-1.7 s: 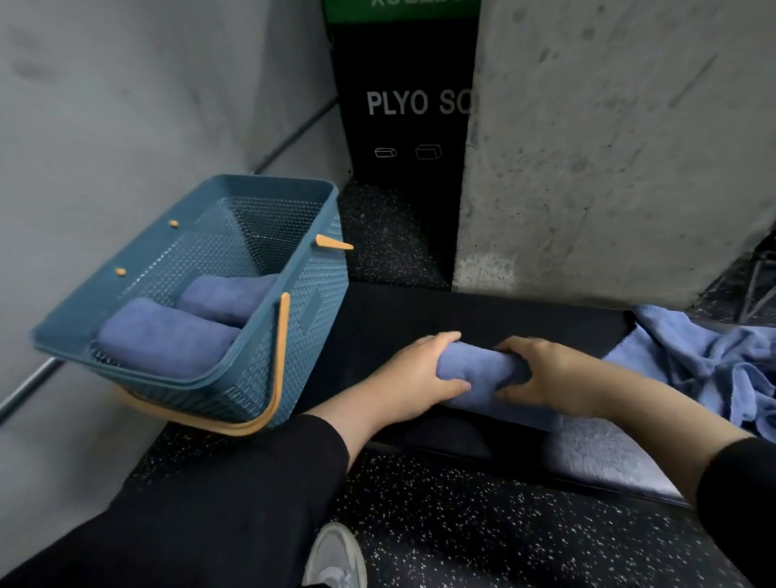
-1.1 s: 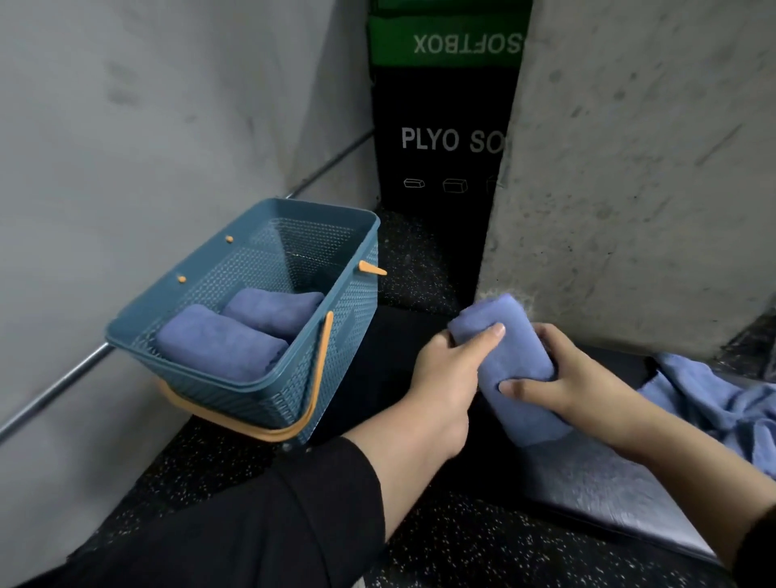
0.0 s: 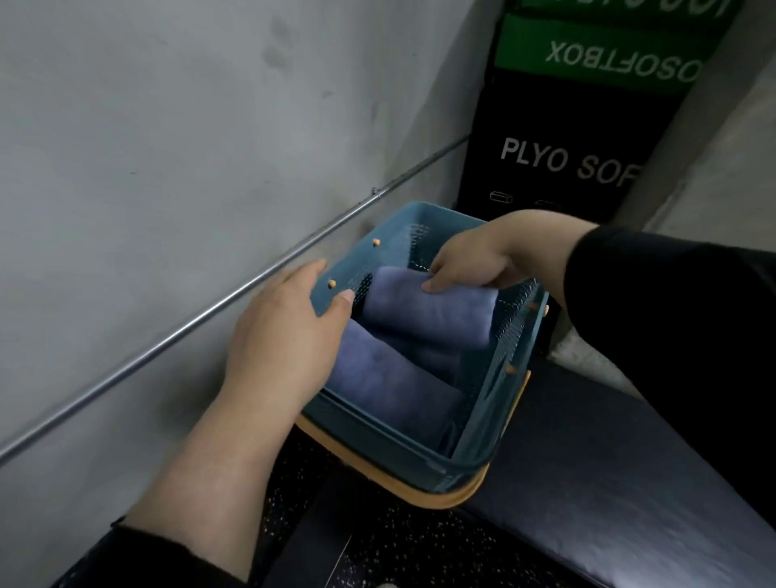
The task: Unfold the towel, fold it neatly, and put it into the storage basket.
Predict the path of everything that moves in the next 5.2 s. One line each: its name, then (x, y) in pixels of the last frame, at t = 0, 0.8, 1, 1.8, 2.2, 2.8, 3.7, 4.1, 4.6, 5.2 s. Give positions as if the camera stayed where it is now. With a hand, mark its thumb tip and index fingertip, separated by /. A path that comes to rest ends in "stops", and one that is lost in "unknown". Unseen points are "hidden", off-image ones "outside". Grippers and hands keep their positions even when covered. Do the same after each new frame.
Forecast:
folded blue towel: (429, 307) (416, 334) (421, 326) (423, 334) (424, 331) (477, 350) stops
left hand: (346, 288)/(324, 255) (348, 287)/(329, 260) (349, 286)/(328, 261) (341, 283)/(326, 263) (341, 276)/(324, 256) (491, 243)/(473, 213) outside outside outside outside
right hand: (420, 288)/(432, 293) (399, 314)/(417, 322) (392, 295)/(413, 310) (390, 303)/(405, 315) (381, 279)/(405, 307) (582, 188)/(559, 215) outside outside outside outside

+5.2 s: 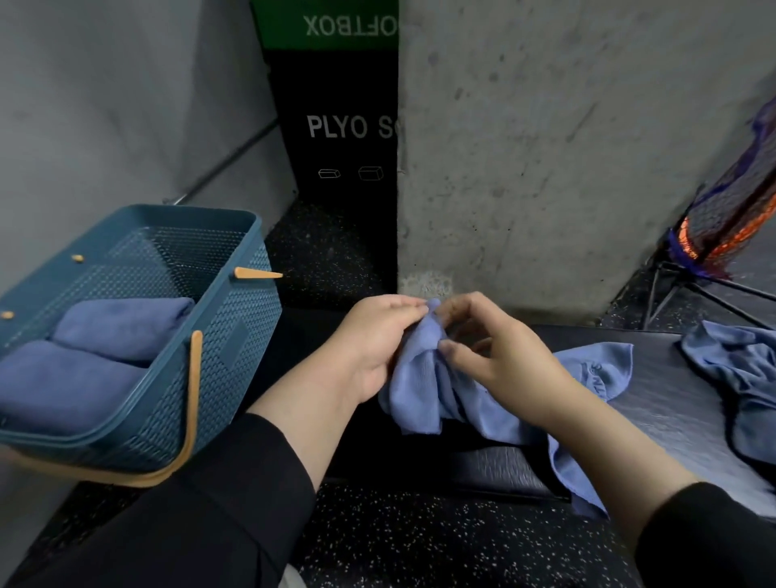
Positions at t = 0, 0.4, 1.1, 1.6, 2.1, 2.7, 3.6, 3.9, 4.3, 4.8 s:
blue Yoga Fitness towel: (473, 388) (490, 385) (504, 375) (513, 363) (489, 316) (446, 358) (468, 368) stops
left hand: (427, 310)/(435, 312) (472, 329)/(466, 332) (463, 341)/(461, 332) (458, 335)/(457, 338) (345, 248)/(369, 247) (358, 241)/(354, 231) (390, 298)/(410, 309) (381, 296)/(396, 295) (382, 288)/(402, 297) (403, 326)/(413, 294)
right hand: (440, 347)/(438, 330) (488, 298)/(498, 311) (518, 279)/(517, 310) (555, 273)/(539, 296) (671, 252)/(638, 278) (569, 278)/(573, 263) (506, 327)/(479, 327) (506, 313)/(498, 318) (505, 331)/(493, 317) (515, 333)/(506, 301)

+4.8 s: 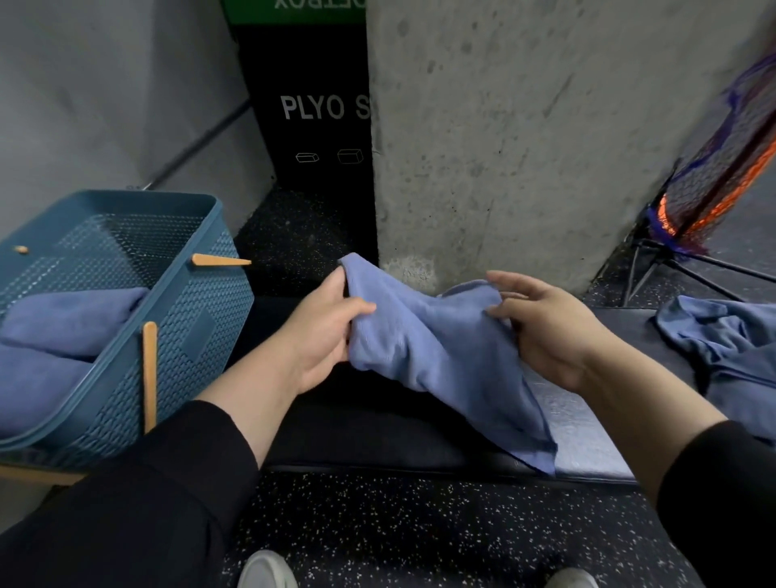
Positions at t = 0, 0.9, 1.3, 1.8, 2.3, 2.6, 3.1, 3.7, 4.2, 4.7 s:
blue Yoga Fitness towel: (449, 349) (436, 363) (432, 350) (443, 344) (439, 358) (438, 357) (437, 359) (439, 381) (439, 378) (452, 407)
left hand: (373, 310)/(384, 276) (368, 326)/(370, 326) (452, 414)/(423, 408) (408, 348)/(406, 363) (366, 379)/(369, 382) (391, 371)/(363, 397) (341, 386)/(351, 381) (378, 457)/(363, 426) (356, 428)/(342, 440) (374, 415)/(334, 420)
right hand: (489, 313)/(480, 281) (471, 470)/(479, 435) (473, 385)/(481, 391) (477, 384)/(492, 381) (482, 415)/(539, 421) (489, 389)/(541, 412) (523, 423)/(533, 417) (535, 397)/(551, 420) (531, 388)/(553, 417) (536, 366)/(566, 394)

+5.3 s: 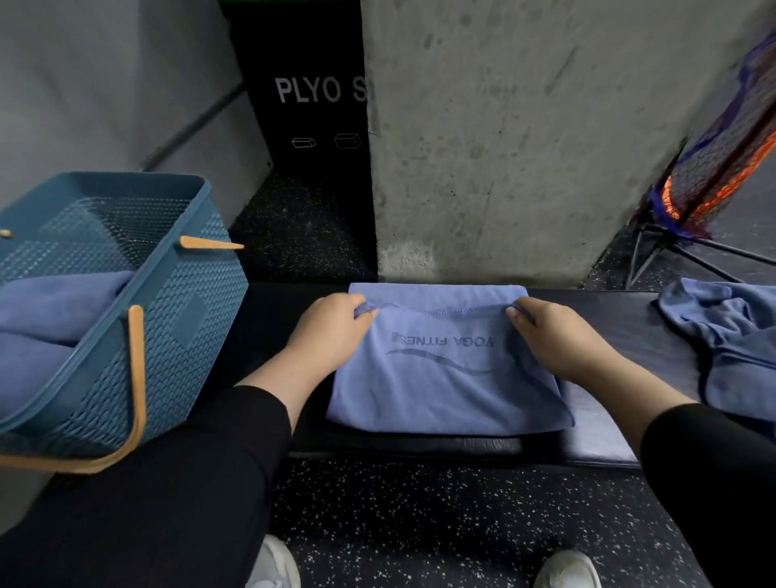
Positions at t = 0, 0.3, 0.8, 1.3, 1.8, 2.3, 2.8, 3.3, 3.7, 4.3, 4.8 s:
blue Yoga Fitness towel: (446, 361) (446, 377) (453, 397) (444, 380) (441, 404) (446, 383) (443, 391) (444, 390) (443, 377) (445, 374) (404, 392)
left hand: (371, 307)/(346, 324) (365, 330)/(339, 346) (365, 329)/(335, 361) (374, 305)/(356, 324) (361, 343)/(335, 364) (352, 287)/(327, 304) (362, 310)/(359, 314) (369, 315)/(363, 315) (353, 290)/(349, 289) (314, 267)/(302, 285) (267, 242)/(241, 268)
right hand: (512, 309)/(526, 331) (514, 329)/(535, 352) (549, 329)/(546, 359) (518, 306)/(528, 332) (517, 348)/(547, 374) (531, 283)/(537, 301) (509, 313)/(507, 312) (507, 314)/(504, 313) (521, 281)/(519, 279) (585, 256)/(584, 255) (574, 317)/(572, 297)

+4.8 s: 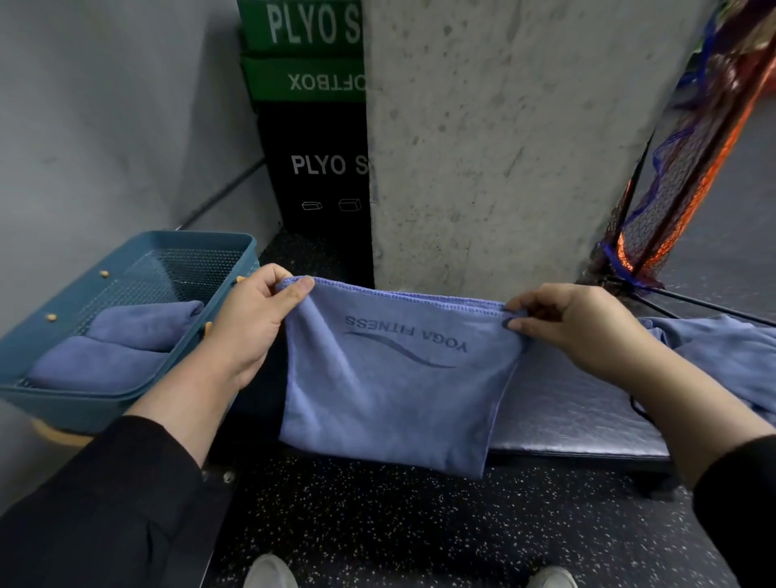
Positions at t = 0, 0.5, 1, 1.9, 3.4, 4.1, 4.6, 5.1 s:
blue Yoga Fitness towel: (398, 376) (394, 370) (430, 336) (435, 367) (427, 376) (434, 367) (435, 387) (432, 380)
left hand: (313, 276)/(294, 293) (311, 271)/(291, 291) (325, 272)/(305, 282) (341, 274)/(346, 265) (380, 421)/(376, 409) (348, 394)/(349, 403) (351, 360)/(355, 368) (352, 331)/(350, 314)
right hand: (510, 327)/(507, 314) (516, 314)/(515, 316) (556, 256)/(544, 250) (509, 273)/(508, 269) (494, 439)/(498, 426) (510, 389)/(509, 391) (518, 365)/(513, 362) (497, 326)/(504, 316)

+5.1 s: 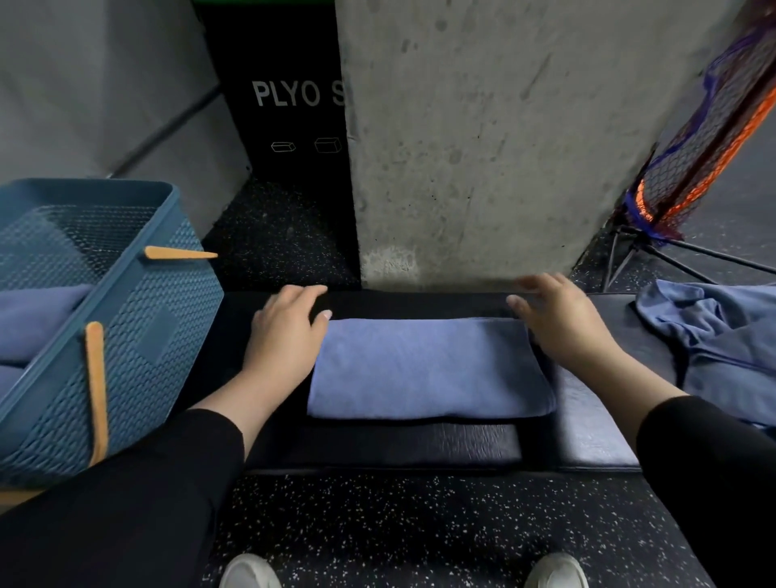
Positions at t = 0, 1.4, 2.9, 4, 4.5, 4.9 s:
blue Yoga Fitness towel: (428, 367) (405, 371) (427, 394) (425, 392) (423, 376) (419, 374)
left hand: (325, 311)/(322, 288) (359, 435)/(369, 380) (385, 332)/(372, 304) (397, 435)/(394, 411) (383, 365)/(379, 344) (398, 386)/(397, 339)
right hand: (511, 301)/(519, 286) (445, 420)/(438, 407) (463, 348)/(483, 349) (461, 425)/(466, 425) (448, 354)/(454, 353) (437, 385)/(435, 334)

